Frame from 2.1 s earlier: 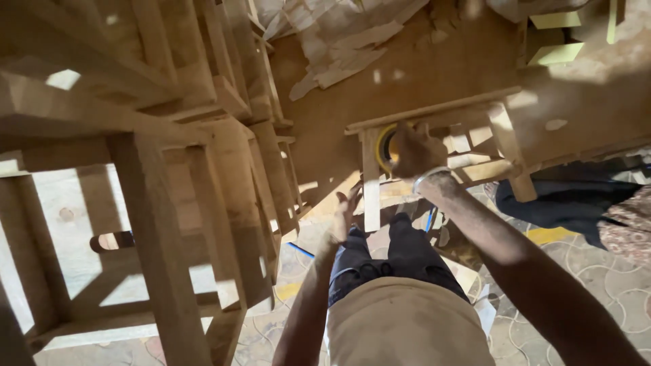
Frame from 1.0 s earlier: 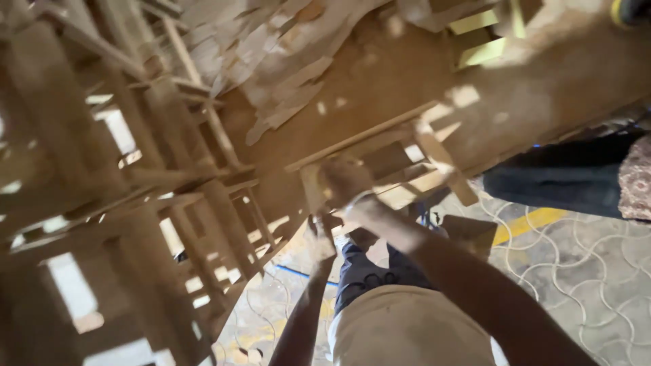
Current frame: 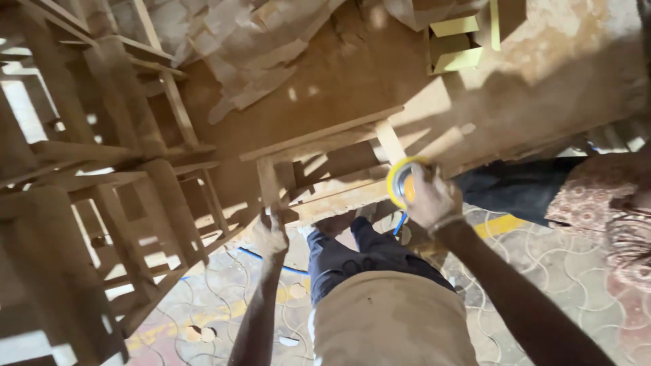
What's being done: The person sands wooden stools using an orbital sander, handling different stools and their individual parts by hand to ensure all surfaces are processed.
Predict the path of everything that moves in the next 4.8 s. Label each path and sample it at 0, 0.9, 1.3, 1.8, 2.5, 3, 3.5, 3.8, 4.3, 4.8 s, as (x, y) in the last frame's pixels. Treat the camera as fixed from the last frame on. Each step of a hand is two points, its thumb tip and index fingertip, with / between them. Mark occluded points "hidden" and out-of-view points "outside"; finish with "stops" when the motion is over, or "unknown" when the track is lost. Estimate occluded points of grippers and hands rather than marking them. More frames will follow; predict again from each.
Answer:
yellow orbital sander: (409, 184) (385, 164) (389, 175) (348, 191) (365, 179) (410, 162) (388, 154) (322, 164) (281, 213) (380, 159)
small wooden stool: (334, 171) (330, 167) (337, 164) (325, 169) (315, 165) (325, 173) (324, 170) (337, 172) (340, 171) (322, 166)
left hand: (276, 211)/(275, 205) (279, 208)/(281, 197) (280, 199)/(289, 195) (267, 205)/(279, 204) (269, 205)/(268, 204) (276, 205)/(273, 206) (275, 205)/(270, 202) (271, 211)/(271, 205) (228, 257)/(232, 240) (281, 198)/(276, 199)
right hand: (406, 198)/(415, 160) (385, 177)/(395, 145) (383, 187)/(397, 157) (340, 203)/(344, 174) (358, 200)/(364, 167) (401, 173)/(416, 151) (386, 171)/(398, 141) (325, 174)/(324, 139) (282, 234)/(268, 226) (382, 163)/(393, 133)

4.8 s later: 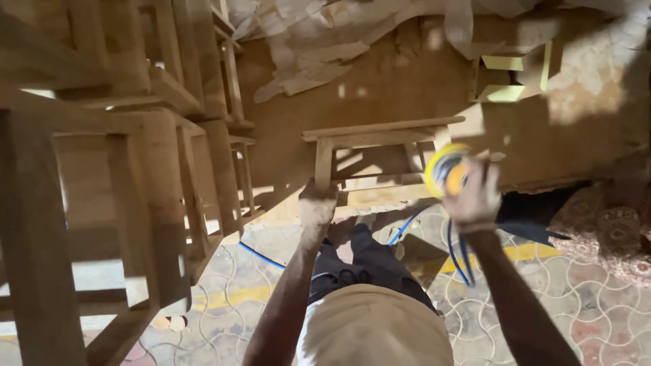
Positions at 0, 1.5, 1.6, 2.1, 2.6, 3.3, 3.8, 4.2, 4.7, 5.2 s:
yellow orbital sander: (450, 172) (307, 113) (314, 109) (484, 126) (460, 184) (432, 190) (409, 169) (365, 168) (353, 163) (340, 189)
small wooden stool: (384, 165) (393, 155) (387, 153) (390, 159) (389, 152) (400, 150) (397, 156) (399, 150) (402, 149) (402, 145)
left hand: (334, 185)/(328, 185) (340, 186)/(331, 184) (334, 180)/(327, 179) (336, 175)/(329, 176) (333, 169)/(324, 171) (347, 163)/(336, 162) (347, 171)/(336, 168) (345, 169)/(336, 171) (343, 171)/(338, 164) (338, 166)/(337, 157)
right hand: (448, 177)/(473, 150) (305, 134)/(289, 118) (300, 124)/(297, 109) (474, 134)/(490, 113) (452, 179)/(460, 171) (431, 193)/(444, 174) (403, 180)/(409, 167) (364, 182)/(368, 166) (341, 186)/(339, 169) (331, 206)/(327, 189)

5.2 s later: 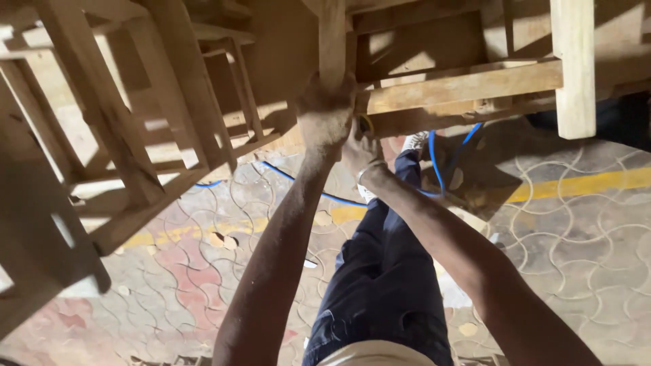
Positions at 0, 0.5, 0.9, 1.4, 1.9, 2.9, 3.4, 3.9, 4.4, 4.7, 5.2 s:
yellow orbital sander: (361, 125) (391, 104) (379, 75) (451, 85) (487, 231) (379, 135) (254, 140) (307, 124) (412, 147) (556, 176) (374, 135)
small wooden stool: (453, 46) (453, 44) (448, 60) (459, 53) (415, 94) (450, 65) (449, 58) (458, 59) (444, 88) (445, 89) (448, 80)
left hand: (347, 89)/(345, 75) (352, 93)/(349, 87) (355, 106)/(349, 95) (399, 85)/(363, 47) (481, 113)/(470, 110) (382, 128)/(378, 104) (377, 129)/(374, 103) (380, 139)/(372, 120) (378, 140)/(368, 132) (378, 138)/(369, 126) (384, 130)/(370, 103)
right hand: (349, 148)/(344, 125) (387, 137)/(384, 112) (382, 64)/(389, 53) (444, 86)/(452, 70) (485, 245)/(492, 228) (408, 162)/(397, 120) (248, 143)/(239, 66) (301, 154)/(314, 107) (402, 172)/(435, 129) (521, 197)/(589, 141) (366, 164)/(393, 95)

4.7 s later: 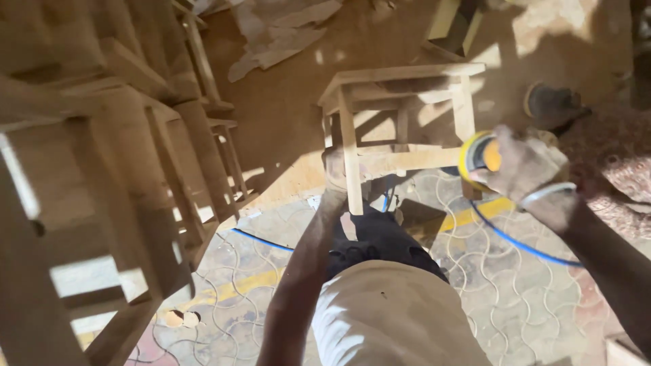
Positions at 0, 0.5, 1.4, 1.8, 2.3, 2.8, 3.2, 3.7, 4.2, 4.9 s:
yellow orbital sander: (481, 160) (377, 160) (464, 152) (486, 135) (506, 166) (497, 117) (471, 91) (383, 99) (432, 93) (463, 85)
small wooden stool: (402, 127) (403, 122) (400, 129) (392, 130) (413, 127) (415, 124) (401, 132) (402, 125) (397, 126) (403, 120)
left hand: (366, 168)/(358, 161) (369, 161)/(355, 145) (357, 175)/(347, 157) (351, 173)/(337, 152) (370, 156)/(363, 142) (363, 151)/(362, 143) (343, 154)/(350, 149) (337, 143)/(350, 144) (336, 142)/(348, 148) (344, 138)/(353, 144)
right hand: (468, 176)/(489, 138) (377, 178)/(382, 134) (452, 177)/(480, 138) (482, 145)/(483, 127) (495, 183)/(518, 145) (491, 136)/(513, 90) (462, 108)/(483, 67) (380, 109)/(394, 77) (430, 106)/(440, 71) (449, 95)/(466, 67)

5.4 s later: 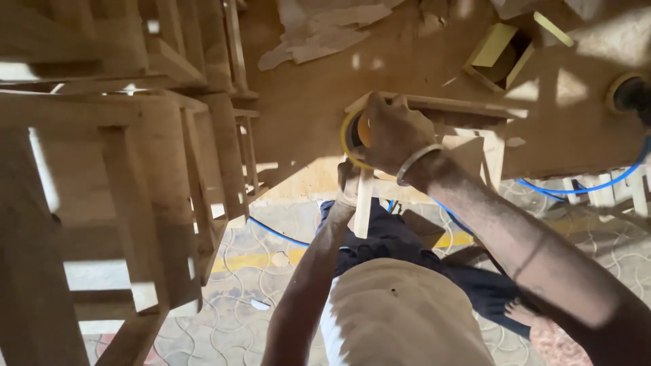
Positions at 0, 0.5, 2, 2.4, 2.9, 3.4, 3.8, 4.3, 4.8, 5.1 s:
yellow orbital sander: (362, 133) (427, 192) (436, 198) (500, 129) (387, 86) (467, 87) (508, 95) (534, 104) (430, 188) (422, 175)
small wooden stool: (429, 153) (424, 155) (427, 172) (430, 173) (437, 158) (429, 155) (432, 158) (428, 156) (423, 141) (435, 129)
left hand: (370, 167)/(368, 159) (369, 169)/(367, 168) (375, 199)/(373, 189) (391, 186)/(364, 154) (386, 182)/(376, 165) (376, 177)/(359, 146) (393, 185)/(377, 151) (381, 171)/(369, 144) (381, 161)/(371, 134) (387, 164)/(378, 143)
right hand: (350, 150)/(374, 110) (433, 207)/(446, 178) (440, 221)/(450, 198) (491, 159)/(494, 141) (401, 98)/(395, 80) (463, 103)/(461, 88) (508, 109)/(504, 84) (521, 126)/(543, 86) (422, 213)/(429, 195) (418, 196)/(421, 183)

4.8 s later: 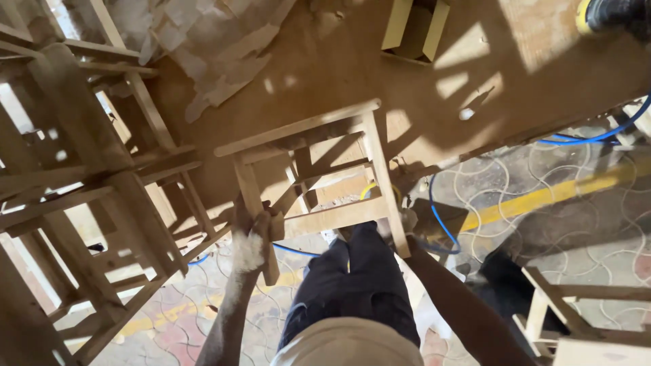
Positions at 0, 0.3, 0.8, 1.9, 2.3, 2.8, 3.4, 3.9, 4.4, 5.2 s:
yellow orbital sander: (378, 195) (374, 178) (338, 209) (335, 179) (331, 154) (365, 182) (473, 271) (401, 214) (276, 217) (267, 201)
small wooden stool: (313, 178) (327, 160) (347, 166) (337, 177) (338, 191) (328, 195) (344, 174) (366, 173) (358, 161) (367, 154)
left hand: (262, 215)/(251, 186) (278, 210)/(269, 188) (293, 206)/(294, 202) (287, 227)/(289, 208) (283, 228)/(270, 203) (355, 226)/(322, 189) (272, 192)/(280, 183) (278, 216)/(300, 196) (262, 215)/(295, 192) (261, 208)/(295, 194)
right hand: (374, 222)/(377, 204) (374, 200)/(374, 187) (338, 221)/(328, 205) (336, 201)/(340, 184) (331, 160)/(335, 141) (353, 217)/(364, 192) (459, 279)/(498, 264) (387, 225)/(407, 196) (272, 230)/(276, 204) (269, 221)/(267, 203)

